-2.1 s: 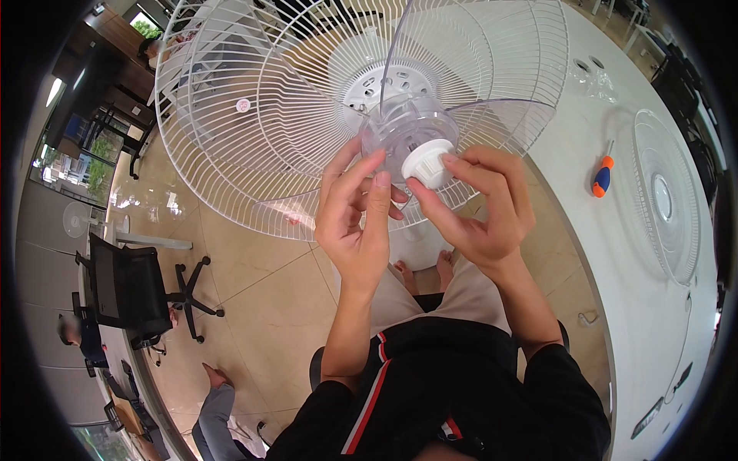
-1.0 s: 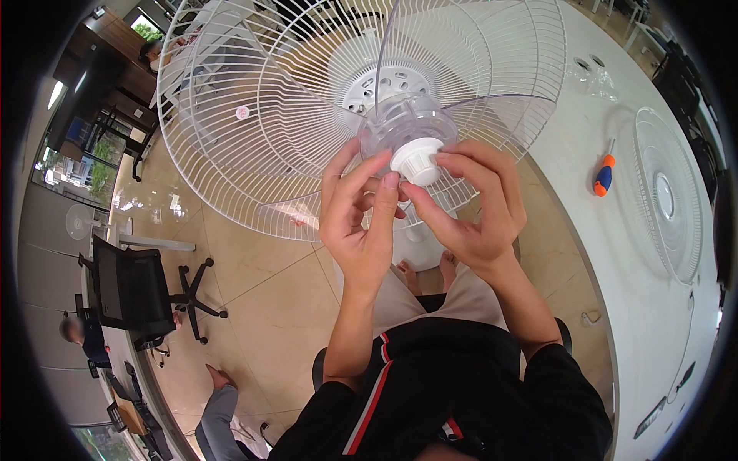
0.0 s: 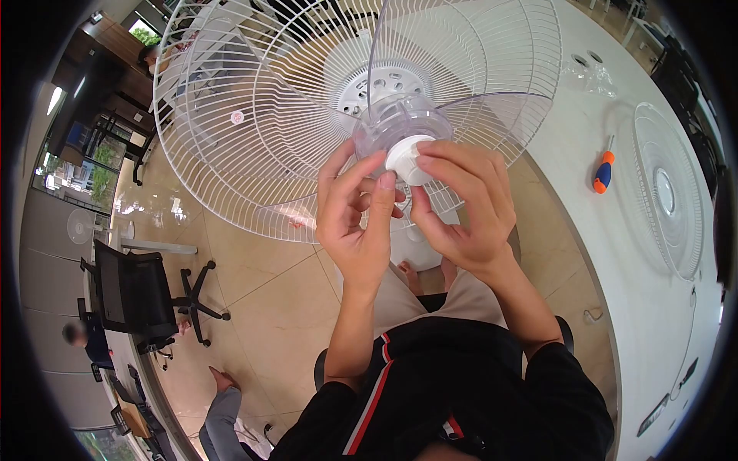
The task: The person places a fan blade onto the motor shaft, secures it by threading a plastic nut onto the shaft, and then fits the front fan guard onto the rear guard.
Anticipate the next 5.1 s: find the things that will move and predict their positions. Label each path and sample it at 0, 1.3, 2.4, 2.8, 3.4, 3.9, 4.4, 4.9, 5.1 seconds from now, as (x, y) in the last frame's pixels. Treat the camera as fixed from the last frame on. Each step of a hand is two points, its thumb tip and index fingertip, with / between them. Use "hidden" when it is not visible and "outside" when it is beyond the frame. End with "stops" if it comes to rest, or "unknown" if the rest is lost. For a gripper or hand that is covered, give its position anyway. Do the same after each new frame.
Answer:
right hand: (418, 186)/(426, 157) (408, 205)/(428, 154) (410, 245)/(422, 175) (420, 229)/(446, 164) (449, 209)/(467, 167) (394, 249)/(386, 207) (405, 237)/(417, 163) (442, 208)/(470, 146) (454, 204)/(455, 161)

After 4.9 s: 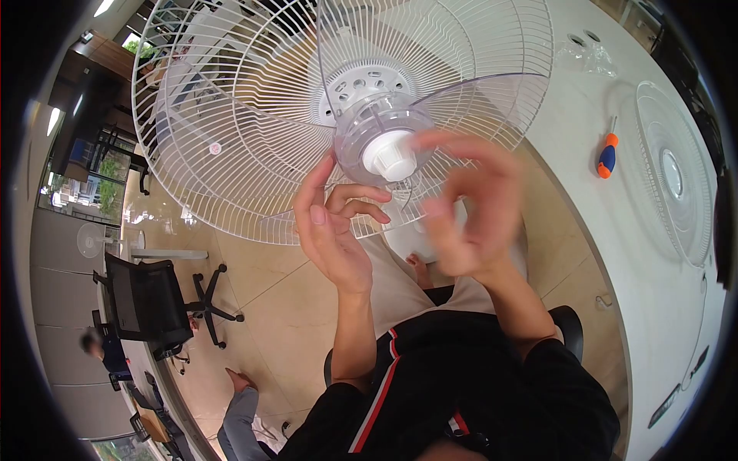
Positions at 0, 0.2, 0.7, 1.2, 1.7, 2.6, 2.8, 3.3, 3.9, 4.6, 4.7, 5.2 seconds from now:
white plastic nut: (391, 156) (387, 156) (388, 158) (389, 153) (388, 153) (377, 159) (378, 156) (399, 149) (401, 142) (406, 139) stops
clear plastic fan blade: (383, 128) (380, 128) (381, 129) (382, 127) (379, 128) (371, 129) (373, 126) (390, 123) (386, 121) (394, 117) (394, 119) (406, 115)
left hand: (311, 207)/(321, 156) (308, 207)/(318, 160) (308, 206)/(318, 162) (314, 208)/(327, 164) (313, 201)/(325, 158) (311, 178)/(318, 134) (315, 170)/(317, 127) (330, 167)/(325, 112) (339, 163)/(328, 110) (345, 162)/(336, 104) (341, 161)/(337, 103) (358, 148)/(351, 93)
right hand: (424, 209)/(449, 142) (435, 205)/(435, 159) (419, 149)/(347, 209) (409, 140)/(381, 204) (390, 147)/(397, 210) (398, 134)/(338, 184) (397, 133)/(367, 187) (405, 134)/(424, 200) (384, 147)/(434, 201) (389, 156)/(439, 208) (391, 157)/(440, 208) (390, 161)/(433, 218)

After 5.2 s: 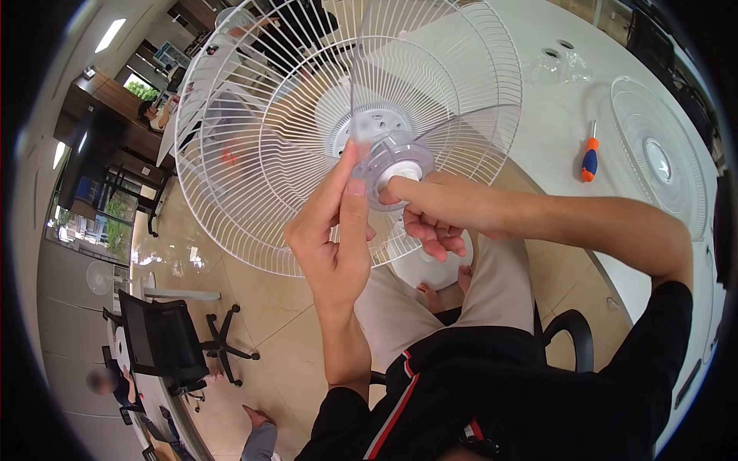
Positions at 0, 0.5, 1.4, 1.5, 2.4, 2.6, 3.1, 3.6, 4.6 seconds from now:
white plastic nut: (400, 181) (390, 189) (384, 192) (386, 192) (380, 188) (380, 185) (384, 184) (382, 188) (383, 192)
clear plastic fan blade: (393, 159) (382, 167) (377, 171) (378, 172) (373, 167) (373, 163) (377, 163) (377, 166) (374, 168)
left hand: (360, 188)/(351, 146) (399, 214)/(386, 189) (357, 224)/(323, 191) (354, 221)/(310, 187) (325, 186)/(317, 158) (326, 182)/(317, 157) (328, 181)/(319, 156) (329, 179)/(325, 148) (334, 188)/(315, 157)
right hand: (386, 196)/(426, 239) (465, 179)/(476, 179) (401, 217)/(416, 186) (397, 216)/(412, 186) (397, 205)/(387, 181) (397, 201)/(386, 179) (407, 197)/(392, 180) (416, 197)/(410, 190) (515, 197)/(520, 182)

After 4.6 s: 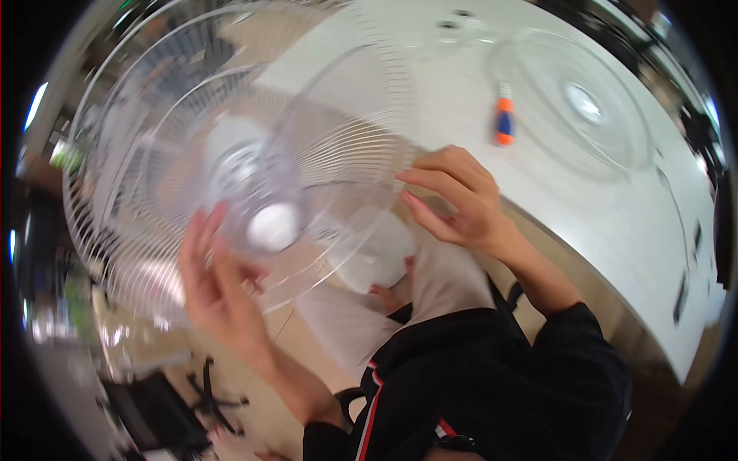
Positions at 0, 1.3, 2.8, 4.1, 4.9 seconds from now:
white Toshiba front fan guard: (580, 101) (605, 50) (127, 189) (195, 171) (210, 179)
left hand: (215, 244)/(194, 215) (291, 296)/(267, 275) (177, 405)/(148, 385) (213, 344)/(189, 335) (226, 340)/(199, 335)
right hand: (414, 191)/(412, 175) (629, 126)/(636, 112) outside (378, 10)/(350, 8) (391, 13)/(355, 20)

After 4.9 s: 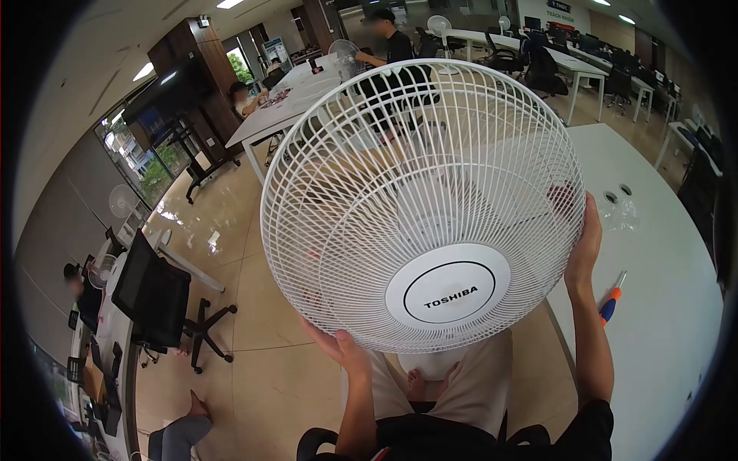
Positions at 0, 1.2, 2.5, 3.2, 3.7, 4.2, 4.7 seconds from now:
white Toshiba front fan guard: (429, 230) (438, 241) (432, 248) (431, 248) (440, 267) (442, 279) (435, 283)
left hand: (336, 332)/(302, 307) (331, 333)/(303, 309) (325, 335)/(309, 309) (324, 333)/(310, 306) (321, 319)/(323, 299) (313, 318)/(322, 293) (312, 318)/(319, 292)
right hand: (594, 204)/(570, 188) (586, 205)/(574, 182) (585, 217)/(576, 186) (589, 211)/(573, 190) (591, 201)/(564, 193) (592, 207)/(563, 193) (606, 196)/(592, 183)

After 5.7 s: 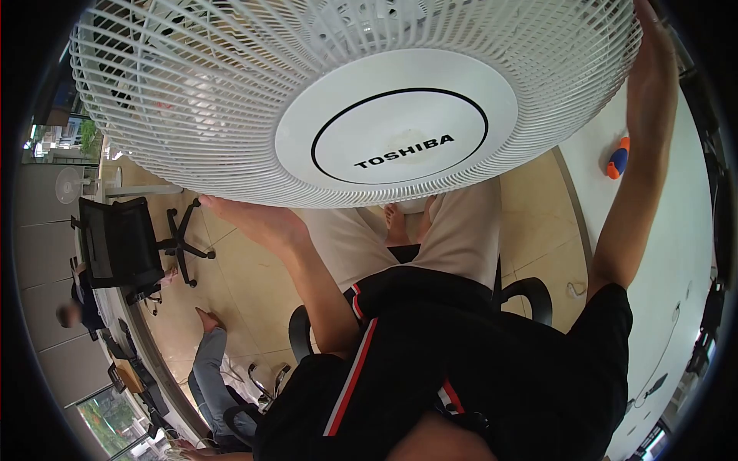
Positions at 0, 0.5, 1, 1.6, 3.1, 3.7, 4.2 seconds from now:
white Toshiba front fan guard: (375, 86) (380, 111) (380, 94) (387, 96) (376, 91) (366, 31) (363, 18)
left hand: (202, 198)/(202, 164) (210, 224)/(223, 179) (242, 219)/(260, 182) (244, 225)/(252, 183) (223, 222)/(230, 180) (230, 215)/(239, 180) (234, 215)/(242, 182)

